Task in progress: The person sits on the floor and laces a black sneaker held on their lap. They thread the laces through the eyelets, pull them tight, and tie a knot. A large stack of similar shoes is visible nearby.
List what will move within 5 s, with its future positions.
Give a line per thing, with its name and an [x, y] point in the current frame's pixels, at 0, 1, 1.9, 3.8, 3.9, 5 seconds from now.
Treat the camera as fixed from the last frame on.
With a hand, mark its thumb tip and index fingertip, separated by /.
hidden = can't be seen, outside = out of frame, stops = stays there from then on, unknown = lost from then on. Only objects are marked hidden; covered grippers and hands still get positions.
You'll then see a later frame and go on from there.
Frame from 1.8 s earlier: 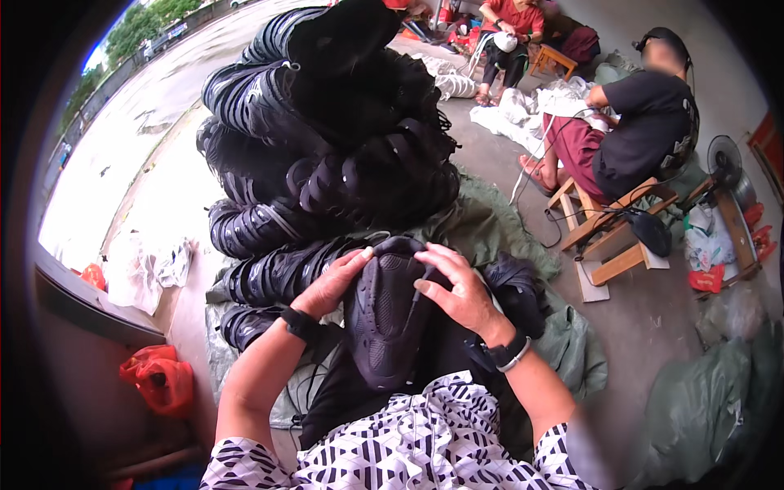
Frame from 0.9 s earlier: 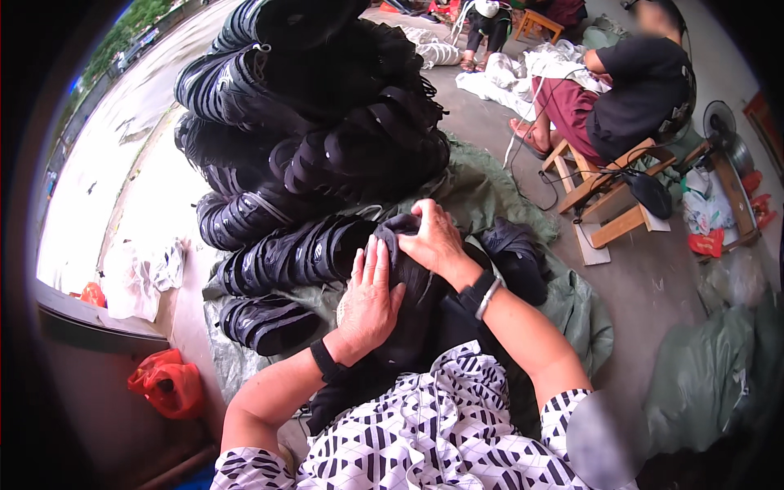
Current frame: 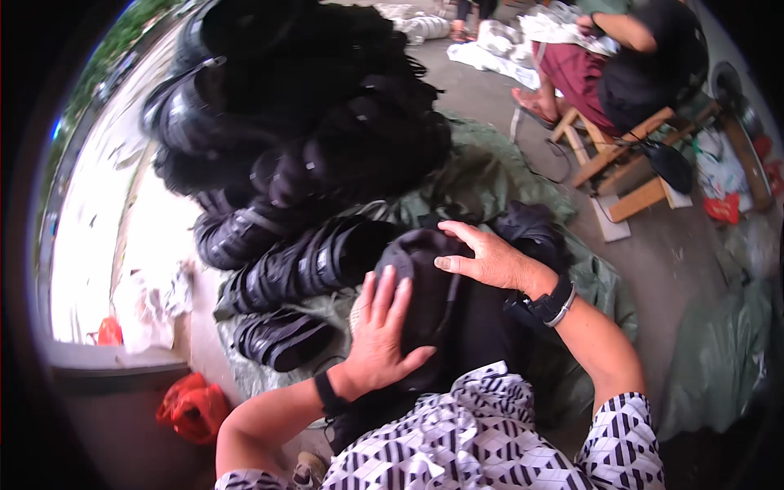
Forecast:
black flat shoelace: hidden hidden [551, 214] [491, 389] [490, 388] [449, 382]
left hand: [430, 349]/[407, 281] [337, 314]/[314, 297] [316, 317]/[331, 320] [463, 396]/[474, 366] [467, 400]/[475, 376] [344, 393]/[350, 386]
right hand: [442, 261]/[444, 230] [509, 247]/[503, 237] [552, 188]/[543, 182] [509, 375]/[506, 378] [517, 369]/[513, 373] [526, 356]/[528, 328]

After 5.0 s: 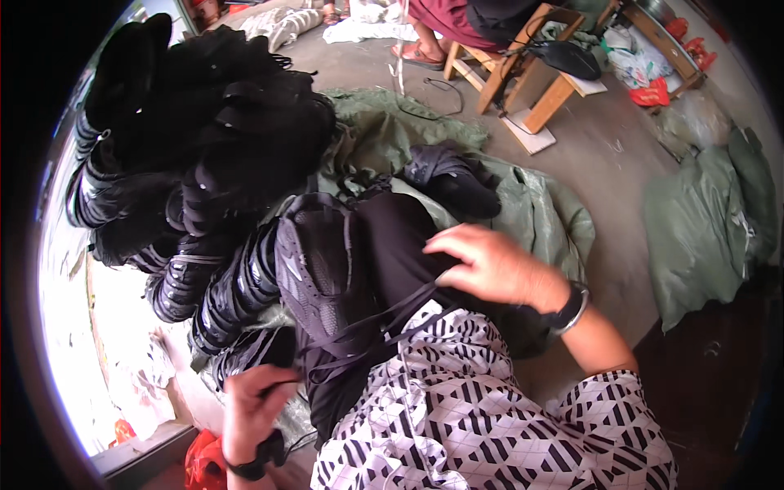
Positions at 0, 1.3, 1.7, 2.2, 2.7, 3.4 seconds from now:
black mesh sneaker upper: [323, 272] [332, 273] [340, 273] [343, 267] [341, 271] [334, 270]
black flat shoelace: [380, 336] [377, 346] [383, 336] [397, 336] [401, 333] [390, 337]
left hand: [289, 383]/[291, 374] [298, 250]/[287, 215] [319, 262]/[282, 218] [313, 257]/[287, 217] [336, 298]/[299, 245] [342, 305]/[302, 247]
right hand: [454, 281]/[443, 252] [324, 226]/[319, 221] [311, 229]/[314, 229] [337, 221]/[342, 220] [324, 232]/[329, 230] [339, 212]/[341, 221]

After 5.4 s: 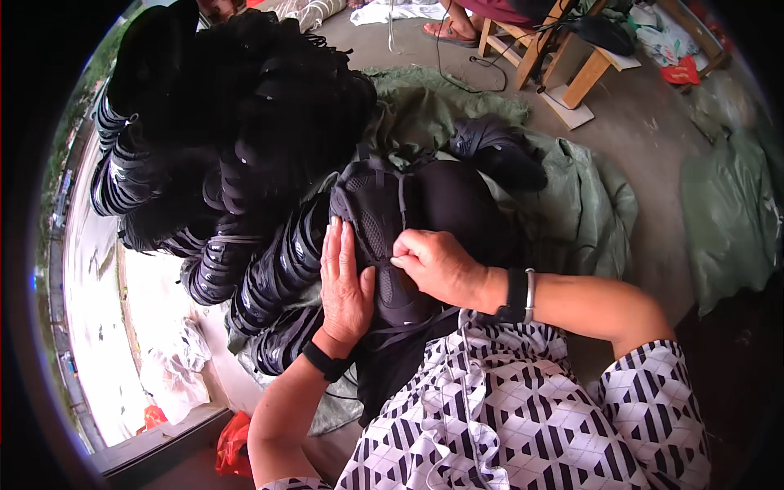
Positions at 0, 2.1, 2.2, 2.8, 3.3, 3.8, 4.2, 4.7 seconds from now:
black flat shoelace: [397, 262] [361, 284] [352, 291] [413, 256] [412, 253] [421, 261] [409, 257] [386, 242]
left hand: [371, 267]/[346, 224] [122, 434]/[118, 431] [126, 427]/[122, 423] [397, 240]/[396, 235] [402, 248]/[397, 240] [406, 253]/[405, 247] [397, 260]/[400, 253] [377, 216]/[388, 219]
right hand: [395, 255]/[401, 253] [732, 193]/[728, 187] [721, 183]/[717, 176] [424, 256]/[426, 254] [422, 257]/[426, 254] [421, 256]/[420, 265] [412, 255]/[416, 265] [419, 260]/[408, 243]

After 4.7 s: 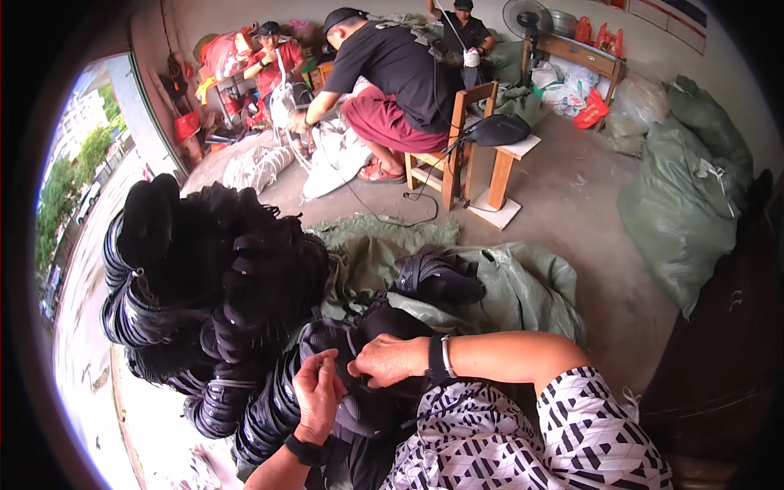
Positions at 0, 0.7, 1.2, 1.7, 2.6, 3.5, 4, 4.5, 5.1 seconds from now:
black mesh sneaker upper: [349, 374] [345, 384] [340, 382] [331, 385] [337, 380] [345, 377] stops
black flat shoelace: [345, 377] [359, 387] [345, 382] [376, 392] [378, 389] [388, 385] [387, 386] [386, 388] [331, 378]
left hand: [333, 361]/[342, 361] [359, 381]/[352, 390] [312, 355]/[322, 343] [322, 368]/[329, 363] [335, 367]/[339, 361] [344, 369]/[353, 362] [346, 367]/[354, 362] [330, 369]/[337, 360] [308, 381]/[307, 369]
right hand: [374, 386]/[363, 375] [370, 386]/[357, 379] [372, 386]/[362, 374] [602, 451]/[603, 455] outside outside outside [545, 482]/[549, 483] [358, 379]/[337, 358]

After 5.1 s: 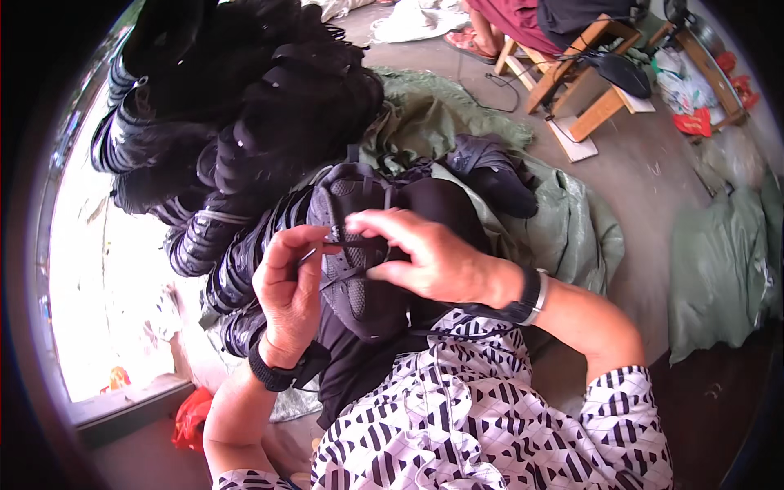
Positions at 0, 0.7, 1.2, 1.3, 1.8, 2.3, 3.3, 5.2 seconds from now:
black flat shoelace: [347, 255] [381, 267] [380, 266] [375, 267] [359, 265] [361, 271] [366, 259] [398, 219]
left hand: [313, 251]/[318, 233] [312, 269]/[309, 248] [339, 278]/[335, 280] [341, 277]/[335, 279] [351, 277]/[344, 287] [356, 275]/[348, 276] [360, 278]/[359, 259] [364, 270]/[339, 216]
right hand: [382, 266]/[365, 229] [449, 215]/[437, 228] [358, 213]/[354, 227] [348, 206]/[347, 224] [357, 249]/[372, 270] [357, 259]/[369, 281] [365, 264]/[362, 267] [444, 63]/[437, 69]

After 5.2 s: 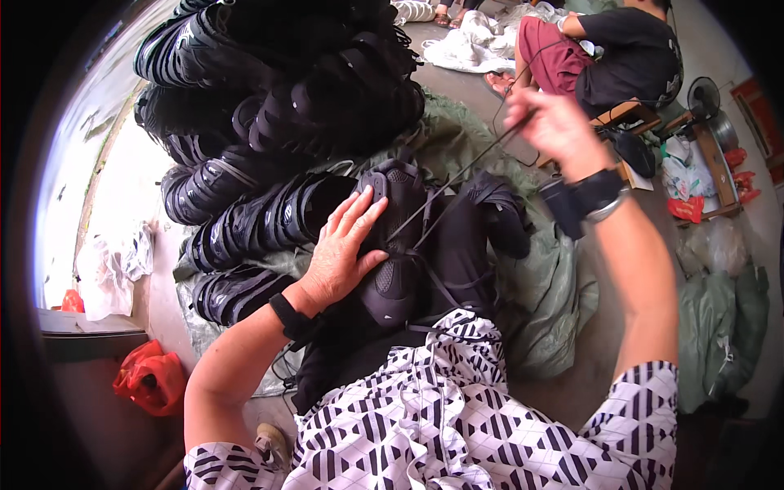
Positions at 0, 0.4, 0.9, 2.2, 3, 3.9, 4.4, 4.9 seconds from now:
black flat shoelace: [429, 220] [528, 213] [542, 190] [432, 210] [390, 251] [419, 229] [413, 237] [402, 255]
left hand: [388, 256]/[382, 200] [359, 258]/[386, 208] [478, 209]/[481, 229] [387, 302]/[399, 293] [356, 247]/[366, 248] [375, 273]/[384, 269] [386, 258]/[381, 252] [386, 263]/[385, 247]
right hand: [513, 104]/[506, 107] [759, 121]/[749, 114] [759, 134]/[753, 123] [472, 134]/[461, 153] [402, 257]/[417, 257] [439, 217]/[439, 232] [424, 233]/[436, 240] [416, 266]/[421, 256]

